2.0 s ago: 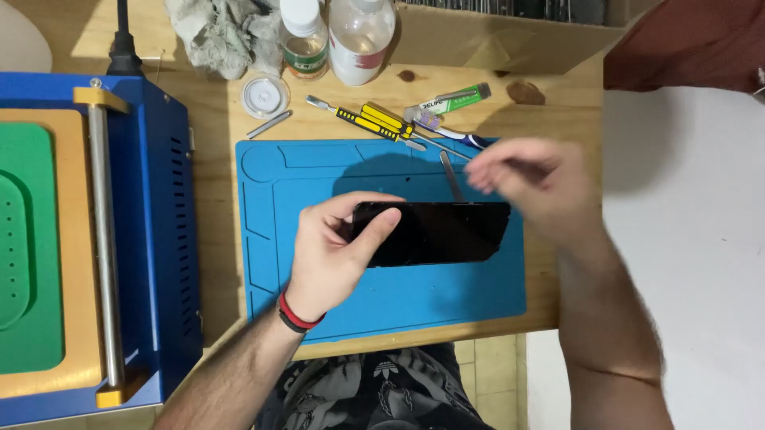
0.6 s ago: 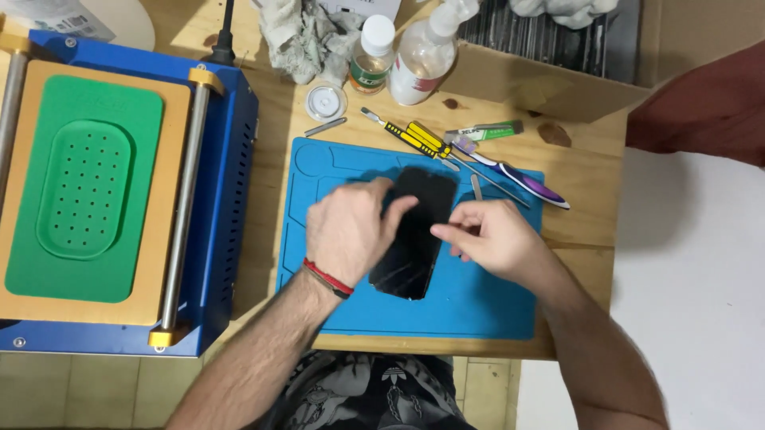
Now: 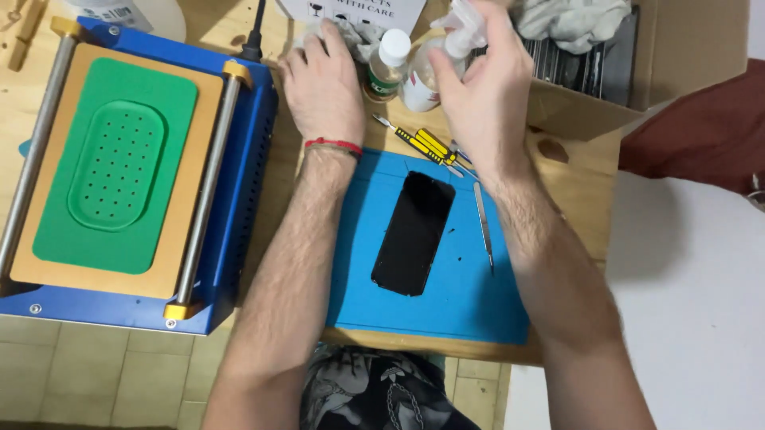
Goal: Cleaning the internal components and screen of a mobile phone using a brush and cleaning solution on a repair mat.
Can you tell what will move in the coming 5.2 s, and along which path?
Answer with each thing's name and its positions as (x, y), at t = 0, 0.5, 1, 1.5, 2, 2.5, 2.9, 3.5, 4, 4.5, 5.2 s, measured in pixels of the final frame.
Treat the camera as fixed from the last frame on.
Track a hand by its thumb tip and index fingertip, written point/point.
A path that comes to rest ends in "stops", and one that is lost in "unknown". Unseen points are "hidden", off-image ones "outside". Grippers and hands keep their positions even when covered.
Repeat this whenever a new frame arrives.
grey cleaning rag: (335, 38) (507, 101) (511, 196) (507, 216) (497, 224) (496, 212) (498, 201) (494, 195) (494, 193) (496, 196) (508, 245)
clear spray bottle with pink label: (438, 62) (650, 120) (545, 312) (535, 297) (540, 299) (530, 284) (525, 276) (508, 274) (523, 278) (525, 279) (547, 245)
left hand: (328, 60)/(322, 20) (436, 83)/(432, 31) (520, 192)/(497, 166) (488, 215)/(485, 184) (507, 208)/(501, 202) (505, 193)/(502, 192) (501, 179)/(500, 182) (499, 171)/(499, 172) (502, 170)/(501, 171) (493, 176)/(491, 184) (538, 287)/(520, 248)
right hand: (432, 50)/(464, 4) (625, 130)/(654, 84) (614, 262)/(568, 252) (570, 250)/(533, 253) (580, 247)/(539, 251) (569, 235)/(533, 225) (602, 247)/(540, 229) (554, 265)/(513, 229) (557, 237)/(521, 224) (571, 238)/(541, 224) (614, 234)/(575, 213)

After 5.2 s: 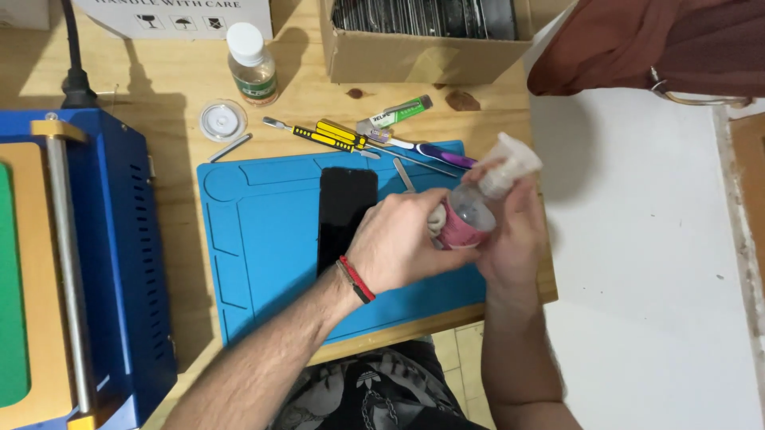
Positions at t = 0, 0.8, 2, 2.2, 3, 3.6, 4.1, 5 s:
grey cleaning rag: (435, 222) (380, 188) (417, 165) (421, 169) (419, 161) (412, 168) (404, 194) (407, 143)
clear spray bottle with pink label: (473, 208) (462, 200) (464, 245) (467, 243) (483, 254) (510, 214) (124, 50) (159, 49)
left hand: (474, 255)/(449, 219) (454, 230)/(438, 193) (402, 144)/(413, 123) (409, 151)/(419, 126) (395, 142)/(409, 109) (391, 141)/(403, 131) (425, 171)/(406, 156) (397, 144)/(357, 79)
right hand: (528, 181)/(491, 169) (481, 189)/(525, 173) (495, 197)/(463, 193) (496, 195)/(457, 191) (513, 211)/(482, 204) (543, 192)/(530, 183) (66, 10)/outside (453, 144)/(458, 120)

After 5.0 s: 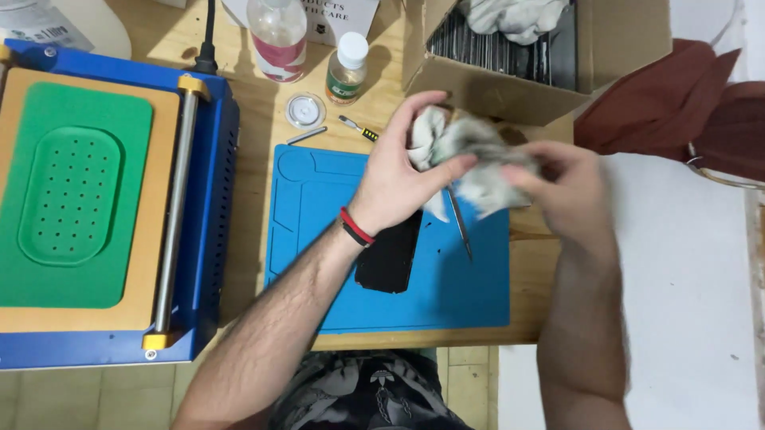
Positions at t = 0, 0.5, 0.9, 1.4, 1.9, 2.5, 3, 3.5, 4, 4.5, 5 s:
black phone screen: (392, 241) (400, 230) (396, 214) (408, 160) (404, 183) (416, 194) (405, 194) (407, 194) (392, 174) (398, 185) (429, 192)
grey cleaning rag: (469, 161) (530, 147) (495, 178) (439, 228) (449, 159) (426, 220) (449, 200) (458, 201) (464, 196) (454, 206) (466, 199)
left hand: (465, 159)/(440, 97) (424, 241)/(367, 214) (403, 213)/(387, 178) (391, 150)/(413, 136) (400, 172)/(408, 165) (415, 186)/(420, 183) (400, 172)/(414, 165) (399, 175)/(411, 161) (372, 155)/(381, 124) (383, 166)/(397, 150) (405, 182)/(419, 144)
right hand: (507, 171)/(515, 151) (590, 190)/(616, 174) unknown

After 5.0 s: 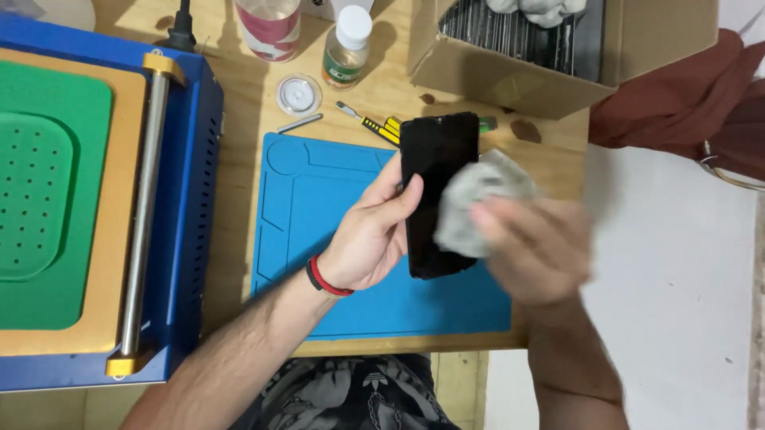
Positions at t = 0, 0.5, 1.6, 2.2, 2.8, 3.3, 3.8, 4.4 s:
black phone screen: (440, 195) (426, 227) (416, 239) (411, 244) (415, 244) (405, 215) (387, 198) (415, 224)
grey cleaning rag: (480, 203) (449, 168) (453, 178) (455, 182) (454, 184) (489, 183) (445, 227) (489, 220)
left hand: (412, 180)/(429, 136) (364, 163)/(442, 131) (397, 178)/(460, 173) (404, 184)/(447, 186) (387, 170)/(449, 166) (371, 144)/(445, 149) (340, 133)/(422, 123) (387, 158)/(447, 151)
right hand: (497, 218)/(483, 204) (405, 288)/(416, 185) (434, 211)/(425, 188) (433, 210)/(413, 196) (462, 223)/(436, 205) (527, 165)/(506, 135) (388, 264)/(372, 247) (502, 204)/(511, 200)

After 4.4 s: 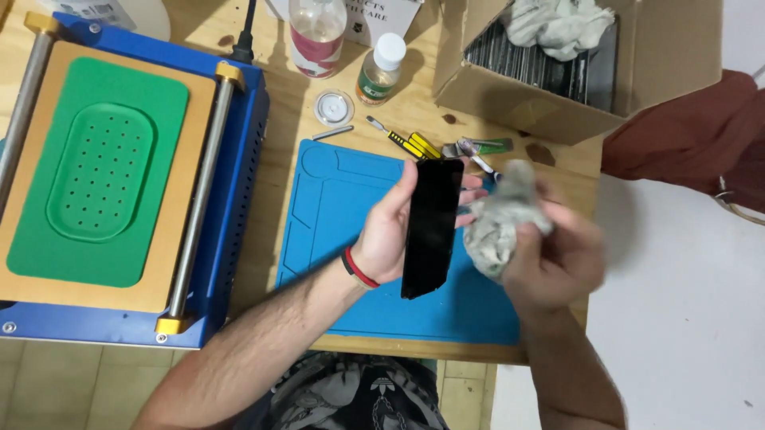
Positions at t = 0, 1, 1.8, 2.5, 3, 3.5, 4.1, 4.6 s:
black phone screen: (432, 227) (442, 217) (509, 209) (438, 196) (448, 224) (443, 228) (445, 241) (445, 241)
grey cleaning rag: (502, 225) (415, 281) (540, 223) (503, 235) (503, 219) (496, 215) (509, 226) (495, 239)
left hand: (411, 163)/(466, 162) (408, 166)/(484, 172) (419, 301)/(460, 159) (451, 195)/(447, 168) (462, 218)/(462, 166) (461, 221)/(464, 167) (467, 236)/(477, 184) (466, 233)/(473, 185)
right hand: (514, 211)/(523, 207) (409, 272)/(390, 272) (541, 231)/(540, 203) (537, 239)/(525, 224) (490, 217)/(483, 217) (490, 229)/(480, 226) (491, 230)/(502, 225) (465, 253)/(476, 256)

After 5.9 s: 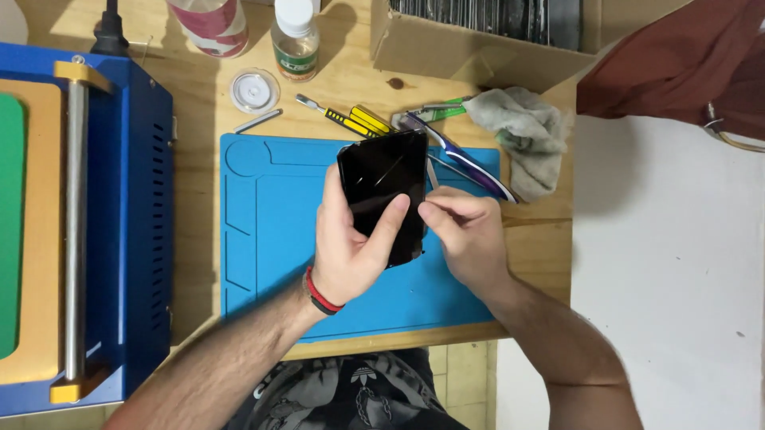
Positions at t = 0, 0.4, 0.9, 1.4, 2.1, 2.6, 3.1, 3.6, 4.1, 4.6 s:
black phone screen: (385, 198) (385, 199) (384, 198) (392, 199) (395, 207) (393, 215) (387, 200) (396, 202) (398, 202) (401, 208)
left hand: (388, 196)/(372, 165) (393, 197)/(375, 170) (389, 191)/(372, 165) (393, 197)/(379, 168) (399, 203)/(395, 162) (403, 210)/(405, 165) (391, 191)/(374, 157) (395, 201)/(377, 181) (400, 203)/(382, 181) (401, 200)/(380, 163)
right hand: (421, 206)/(414, 214) (419, 204)/(415, 220) (422, 213)/(412, 204) (423, 204)/(430, 237) (424, 218)/(440, 149) (421, 236)/(431, 143) (424, 196)/(424, 175) (428, 196)/(413, 195) (433, 192)/(426, 212) (439, 188)/(432, 191)

